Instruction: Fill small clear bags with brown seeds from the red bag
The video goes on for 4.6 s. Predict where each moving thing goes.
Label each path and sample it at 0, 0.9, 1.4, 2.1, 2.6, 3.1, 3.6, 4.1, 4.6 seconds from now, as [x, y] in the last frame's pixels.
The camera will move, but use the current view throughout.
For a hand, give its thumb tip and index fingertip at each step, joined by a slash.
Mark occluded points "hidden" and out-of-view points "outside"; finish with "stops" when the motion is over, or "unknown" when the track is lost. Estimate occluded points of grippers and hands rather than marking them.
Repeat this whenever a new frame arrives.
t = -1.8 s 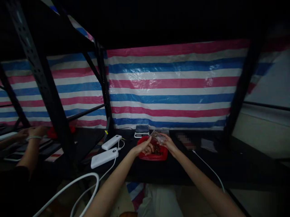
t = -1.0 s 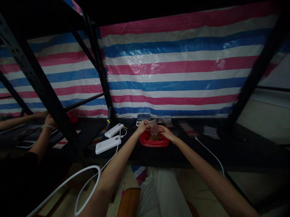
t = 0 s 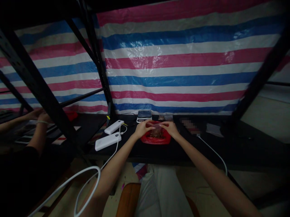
left hand: [155, 129]/[154, 123] [156, 126]/[155, 126] [155, 127]/[153, 128] [154, 126]/[152, 125] [152, 123]/[152, 125] [152, 125]/[152, 126] [153, 126]/[152, 127] stops

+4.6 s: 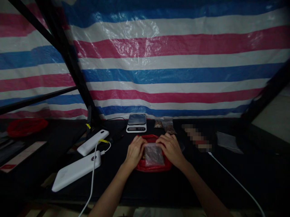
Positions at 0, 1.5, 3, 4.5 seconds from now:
small clear zip bag: [154, 154] [155, 156] [231, 141] hidden
small clear zip bag: [169, 127] [169, 127] [169, 127] [141, 131]
left hand: [146, 144]/[147, 146] [151, 148]/[153, 149] [127, 133]/[129, 140] [136, 138]/[137, 139]
right hand: [158, 143]/[157, 146] [154, 147]/[154, 147] [242, 142]/[249, 150] [146, 132]/[143, 123]

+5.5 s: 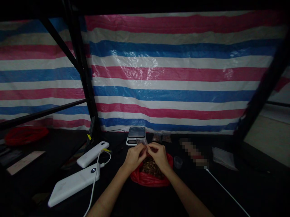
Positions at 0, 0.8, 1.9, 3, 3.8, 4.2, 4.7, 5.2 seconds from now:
small clear zip bag: [143, 145] [143, 144] [150, 151] [149, 155] [151, 150] stops
left hand: [145, 152]/[146, 153] [144, 151]/[144, 152] [145, 147]/[146, 146] [146, 147]/[146, 146] [148, 150]/[147, 150] [148, 151]/[147, 151] [149, 154]/[148, 154] [146, 154]/[145, 153]
right hand: [148, 147]/[145, 149] [147, 147]/[147, 142] [156, 165]/[153, 145] [155, 152]/[152, 146] [156, 153]/[156, 144] [156, 152]/[156, 149] [157, 149]/[157, 149] [157, 151]/[156, 151]

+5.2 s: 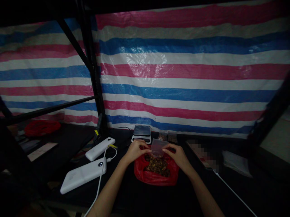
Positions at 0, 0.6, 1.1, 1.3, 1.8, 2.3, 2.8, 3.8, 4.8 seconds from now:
small clear zip bag: [158, 148] [159, 142] [158, 144] [158, 143] [158, 144] [158, 141] [159, 144] [159, 149] [158, 151]
left hand: [153, 151]/[151, 150] [154, 151]/[152, 151] [153, 150]/[152, 151] [153, 148]/[152, 150] [153, 148]/[152, 150] [153, 148]/[153, 149] [154, 149]/[153, 151] [157, 153]/[158, 153] [157, 152]/[158, 155]
right hand: [164, 149]/[163, 149] [164, 149]/[163, 150] [163, 150]/[163, 152] [164, 148]/[163, 151] [163, 149]/[163, 151] [162, 149]/[163, 149] [162, 151]/[163, 152] [160, 153]/[158, 152] [162, 150]/[159, 150]

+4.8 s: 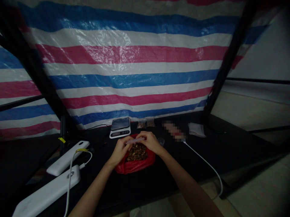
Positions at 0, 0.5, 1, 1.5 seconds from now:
small clear zip bag: [135, 140] [163, 122] [201, 126] hidden
left hand: [133, 142]/[135, 144] [107, 129]/[109, 131] [111, 133]/[113, 139] [108, 133]/[111, 138]
right hand: [138, 139]/[136, 139] [166, 121]/[165, 119] [208, 125]/[213, 126] [173, 123]/[176, 123]

